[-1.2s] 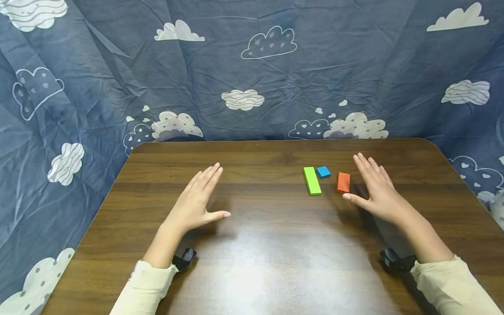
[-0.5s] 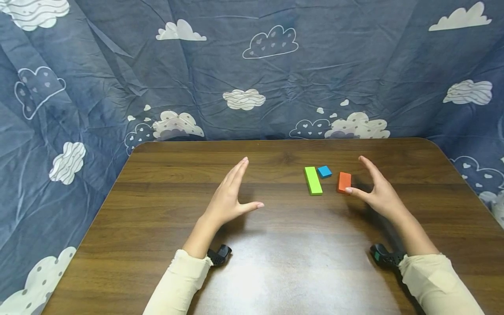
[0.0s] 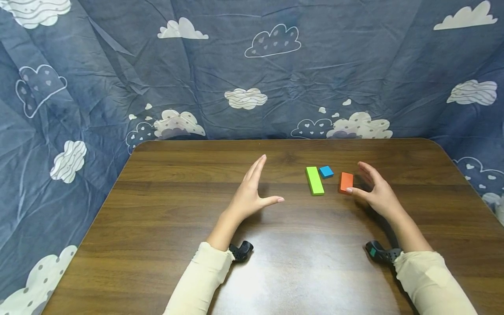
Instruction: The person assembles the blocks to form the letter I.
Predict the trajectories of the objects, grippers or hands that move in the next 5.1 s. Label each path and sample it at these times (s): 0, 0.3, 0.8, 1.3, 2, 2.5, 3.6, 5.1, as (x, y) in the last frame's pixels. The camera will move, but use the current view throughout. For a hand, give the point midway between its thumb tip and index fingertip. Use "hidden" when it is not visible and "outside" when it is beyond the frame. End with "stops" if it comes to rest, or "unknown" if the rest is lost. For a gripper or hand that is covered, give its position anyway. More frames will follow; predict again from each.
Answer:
long green block: (315, 181) (315, 181) (315, 181) (315, 181) (315, 181) (316, 180) (310, 178) (288, 191)

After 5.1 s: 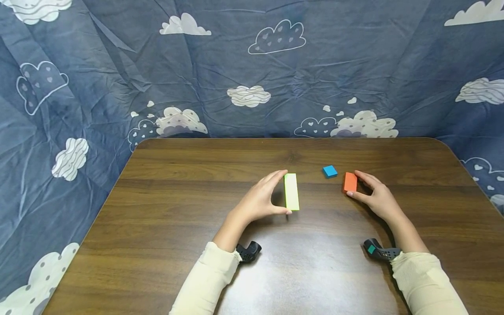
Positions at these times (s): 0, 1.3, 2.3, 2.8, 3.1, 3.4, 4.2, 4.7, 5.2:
long green block: (291, 192) (286, 205) stops
orange block: (350, 183) (350, 183) (349, 188) (329, 200) (317, 210) (307, 220) (293, 234) (290, 235) (289, 234)
left hand: (295, 190) (291, 205) unknown
right hand: (358, 181) (358, 182) (356, 190) (338, 204) (326, 213) (315, 223) (301, 235) stops

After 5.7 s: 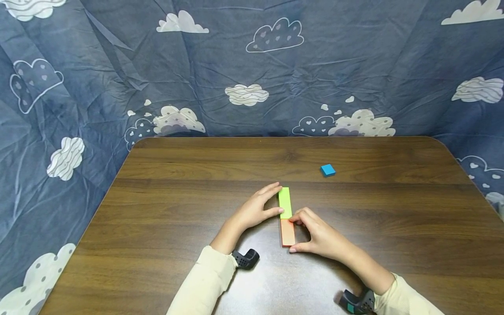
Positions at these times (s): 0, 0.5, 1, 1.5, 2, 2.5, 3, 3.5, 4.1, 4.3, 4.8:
right hand: (296, 235) (296, 235) (295, 234) (298, 222) (317, 182) (334, 165) (336, 167) (335, 170) (336, 169) (336, 167) (332, 162)

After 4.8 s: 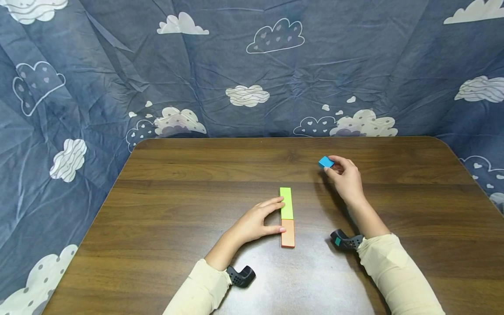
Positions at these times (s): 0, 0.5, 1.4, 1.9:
small blue block: (326, 163) (310, 162) (291, 174) (286, 176)
right hand: (333, 162) (319, 162) (300, 173) (295, 175)

